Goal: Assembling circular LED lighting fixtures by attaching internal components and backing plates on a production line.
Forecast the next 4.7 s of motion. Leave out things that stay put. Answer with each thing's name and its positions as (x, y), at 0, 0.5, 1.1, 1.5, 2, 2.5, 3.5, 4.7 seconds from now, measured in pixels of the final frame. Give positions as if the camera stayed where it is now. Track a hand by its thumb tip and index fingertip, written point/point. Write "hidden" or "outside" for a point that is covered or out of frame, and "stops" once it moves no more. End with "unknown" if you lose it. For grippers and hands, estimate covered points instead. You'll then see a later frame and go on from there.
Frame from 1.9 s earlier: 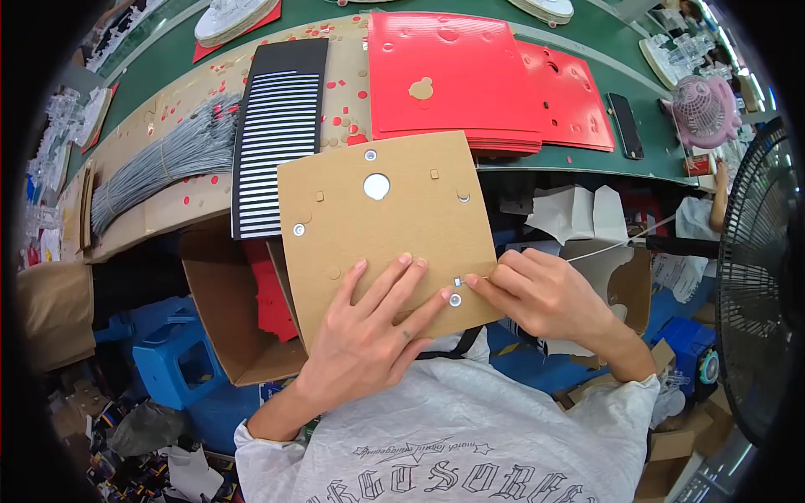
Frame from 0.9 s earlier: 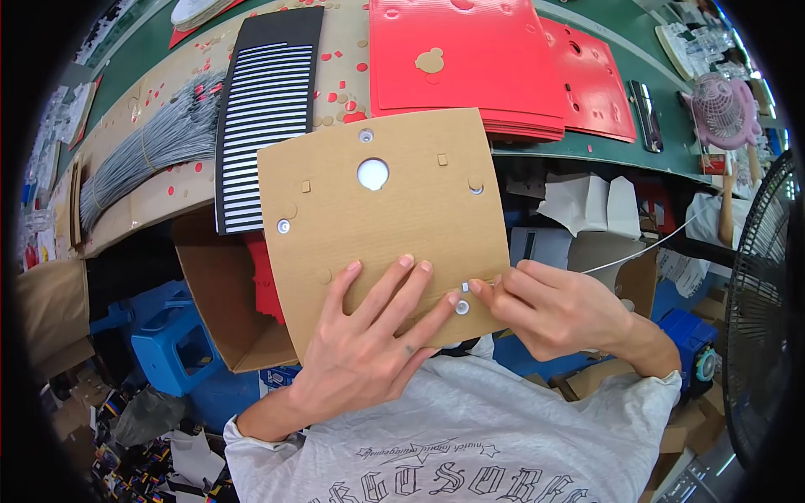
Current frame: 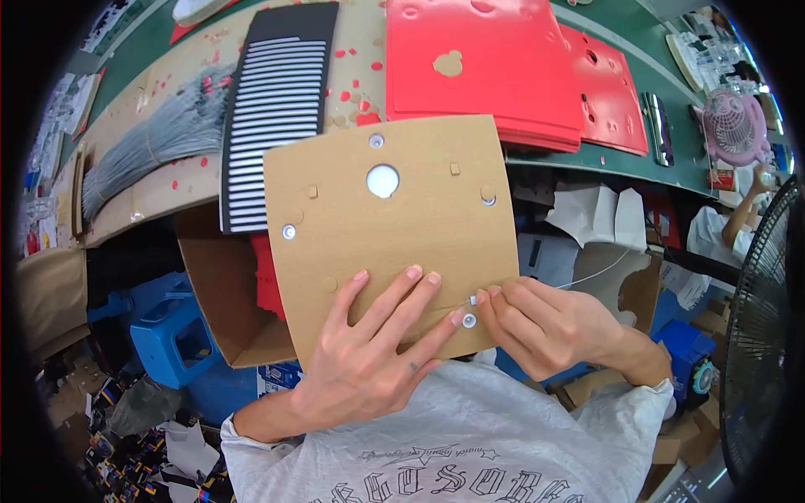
crystal lamp with square cardboard backing: (391, 239) (394, 249) (412, 248) (394, 244) (392, 257) (399, 255) (409, 257) (422, 249)
thin silver tie wire: (585, 279) (544, 268) (451, 311) (445, 309) (469, 305) (501, 295) (517, 290) (538, 294)
left hand: (430, 364)/(457, 319) (429, 314)/(424, 304) (386, 340)/(380, 327) (368, 328)/(355, 317) (359, 336)/(295, 253) (371, 341)/(331, 266) (374, 345)/(327, 260) (341, 321)/(336, 321)
right hand: (517, 319)/(493, 296) (506, 317)/(488, 294) (494, 349)/(482, 274) (419, 314)/(394, 314) (444, 333)/(391, 322) (450, 351)/(393, 326) (458, 346)/(413, 327) (403, 361)/(387, 336)

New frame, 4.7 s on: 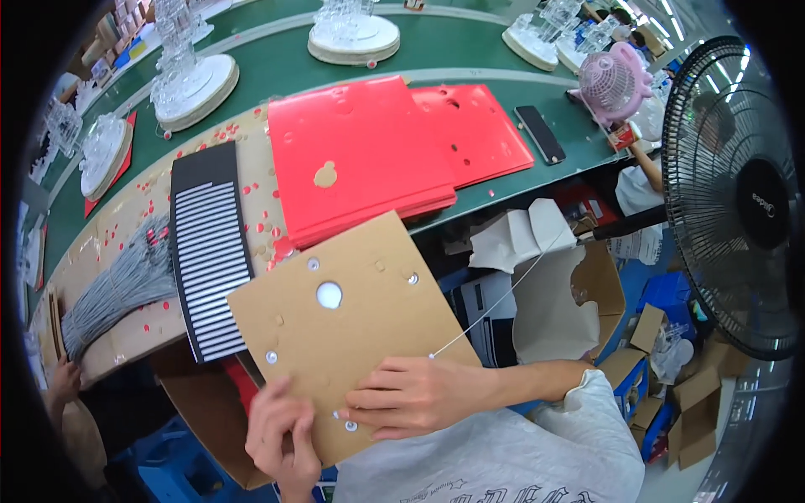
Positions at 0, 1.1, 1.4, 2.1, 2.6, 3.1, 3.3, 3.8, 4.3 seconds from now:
crystal lamp with square cardboard backing: (352, 333) (344, 347) (341, 352) (345, 353) (347, 356) (347, 359) (346, 361) (353, 377) (371, 367)
thin silver tie wire: (465, 331) (455, 339) (457, 343) (459, 338) (461, 340) (461, 343) (462, 342) (448, 379) (423, 399)
left hand: (308, 411)/(305, 413) (404, 394)/(396, 335) (401, 388)/(381, 319) (413, 382)/(361, 300) (415, 386)/(368, 307) (416, 381)/(371, 311) (416, 386)/(375, 307) (374, 322)/(362, 311) (313, 359)/(301, 360)
right hand: (376, 429)/(350, 412) (422, 260)/(392, 254) (419, 282)/(390, 276) (419, 290)/(387, 276) (425, 292)/(392, 277) (436, 288)/(403, 273) (420, 298)/(390, 286) (425, 323)/(401, 309) (377, 341)/(373, 328)

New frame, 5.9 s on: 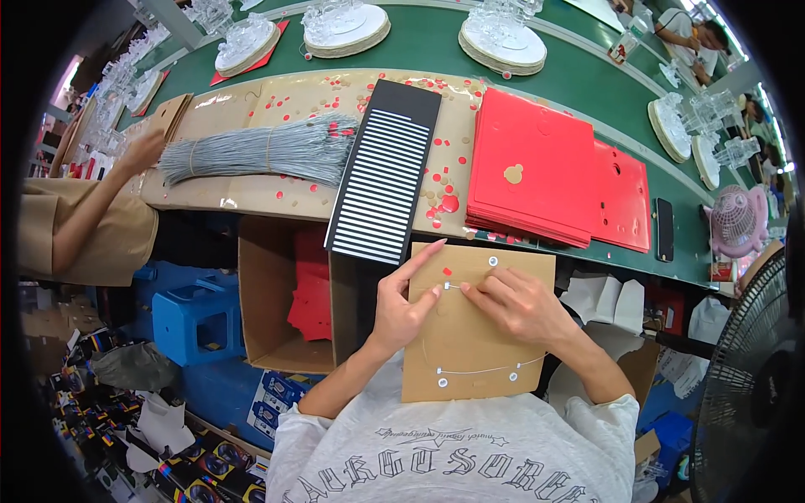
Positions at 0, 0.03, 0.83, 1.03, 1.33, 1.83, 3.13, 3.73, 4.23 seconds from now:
crystal lamp with square cardboard backing: (478, 323) (478, 324) (476, 319) (476, 321) (467, 311) (472, 303) (471, 305) (444, 314) (454, 336)
thin silver tie wire: (484, 370) (485, 370) (482, 366) (480, 367) (485, 355) (473, 360) (469, 354) (447, 373) (465, 388)
left hand: (435, 289)/(440, 241) (435, 288)/(440, 240) (433, 288)/(432, 232) (436, 290)/(434, 234) (406, 267)/(414, 250) (430, 277)/(424, 279) (435, 283)/(435, 286) (405, 269)/(397, 248) (444, 300)/(439, 294)
right hand: (488, 306)/(465, 283) (489, 307)/(467, 284) (486, 301)/(469, 283) (473, 299)/(460, 279) (528, 300)/(546, 276) (523, 327)/(539, 294) (504, 298)/(517, 248) (470, 267)/(500, 228) (484, 276)/(471, 269)

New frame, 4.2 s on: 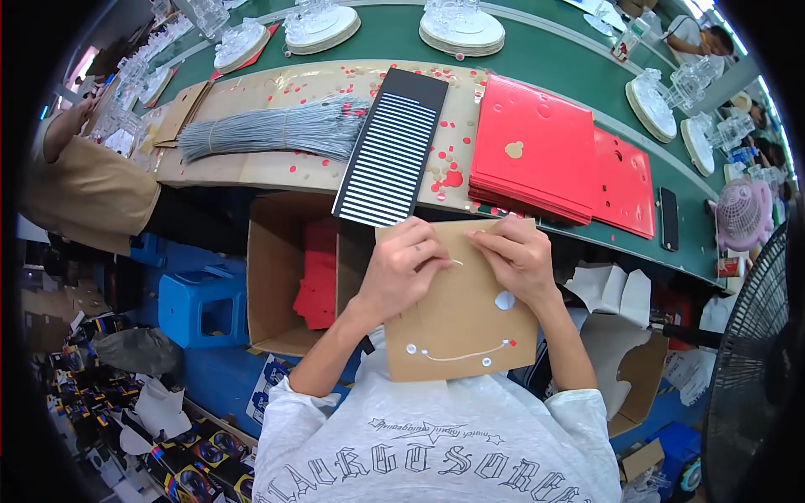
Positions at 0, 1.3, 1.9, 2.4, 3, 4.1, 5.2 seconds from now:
left hand: (446, 264)/(441, 256) (458, 251)/(458, 238) (457, 261)/(455, 244) (467, 275)/(458, 265) (430, 256)/(449, 240) (441, 256)/(463, 235) (433, 275)/(458, 245)
right hand: (486, 244)/(472, 234) (483, 250)/(483, 242) (484, 252)/(481, 241) (471, 254)/(473, 247) (467, 264)/(468, 246) (476, 258)/(474, 250) (476, 248)/(478, 235)

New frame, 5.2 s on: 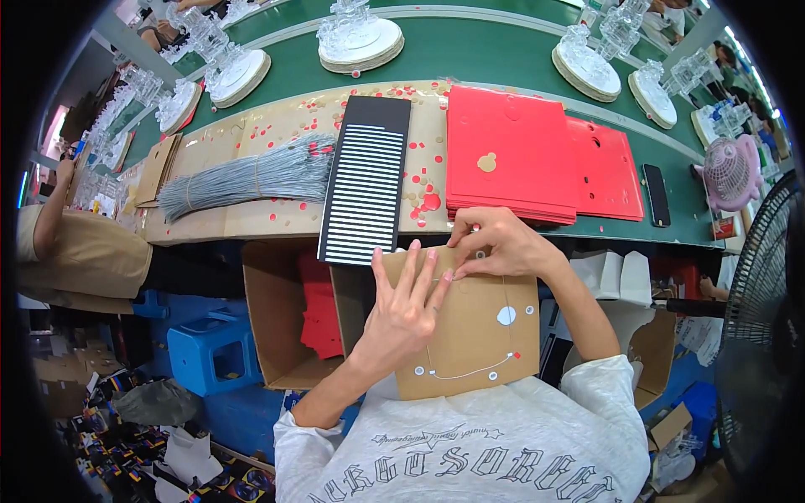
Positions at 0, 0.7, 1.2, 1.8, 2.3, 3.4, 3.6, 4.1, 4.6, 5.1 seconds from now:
crystal lamp with square cardboard backing: (463, 322) (464, 314) (509, 311) (513, 8) (465, 45) (443, 44) stops
thin silver tie wire: (472, 373) (471, 370) (519, 385) hidden hidden hidden hidden hidden hidden hidden
black tray with white strips: (365, 180) (365, 180) (365, 180) (365, 180) (365, 180) (365, 180) (365, 180) (365, 180) (395, 232) (280, 140)
crumpled white cloth: hidden hidden hidden (441, 290) (446, 284) (319, 294) (382, 229) (469, 87) (403, 78) (425, 80)
stack of red backing sheets: (509, 153) (509, 153) (509, 153) (509, 153) (509, 153) (527, 149) (548, 159) (546, 152) (569, 156) (569, 156)
left hand: (426, 305)/(445, 272) (409, 291)/(431, 271) (398, 281)/(404, 285) (469, 309)/(461, 271) (455, 305)/(455, 283) (265, 286)/(263, 255) (330, 209)/(314, 177) (435, 174)/(442, 146) (371, 273)/(351, 271) (223, 128)/(221, 115)
right hand: (463, 273)/(463, 260) (534, 285)/(531, 272) (507, 276)/(507, 259) outside (425, 42)/(415, 37) (438, 173)/(456, 172) (473, 180)/(486, 179) (508, 162)/(502, 148) (475, 197)/(470, 169) (459, 234)/(452, 182)

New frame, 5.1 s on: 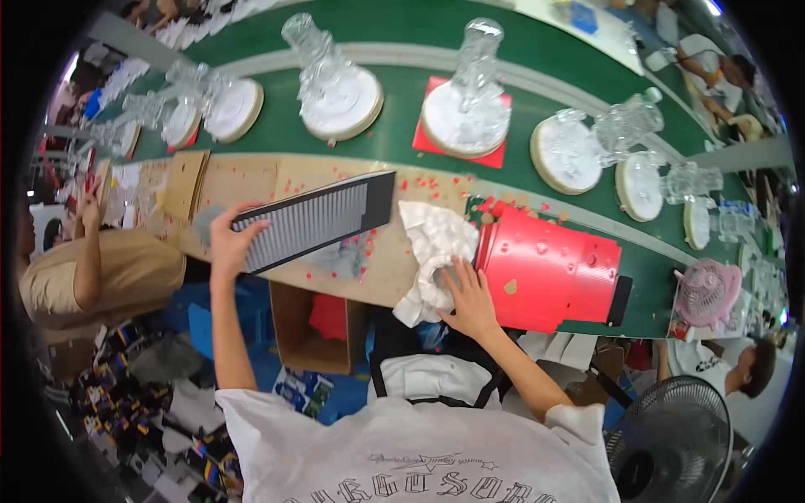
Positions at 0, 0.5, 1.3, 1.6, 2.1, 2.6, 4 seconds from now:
crystal lamp with round white base: (340, 98) (340, 98) (327, 99) (333, 114) (519, 359) (440, 292) (438, 279)
black tray with white strips: (312, 221) (314, 195) stops
crumpled white cloth: (435, 258) (416, 260) (381, 241) (390, 248) (409, 230) stops
left hand: (264, 226)/(259, 209) (253, 163)/(243, 141) (343, 47)/(321, 32) (232, 73)/(245, 51) (413, 253)/(443, 258) (393, 308)/(368, 268) (391, 358)/(387, 348)
right hand: (442, 311)/(446, 273) (435, 305)/(439, 284) (422, 257)/(432, 250) (447, 245)/(424, 232) (584, 364)/(584, 336) (539, 300)/(533, 269) (410, 367)/(381, 338)

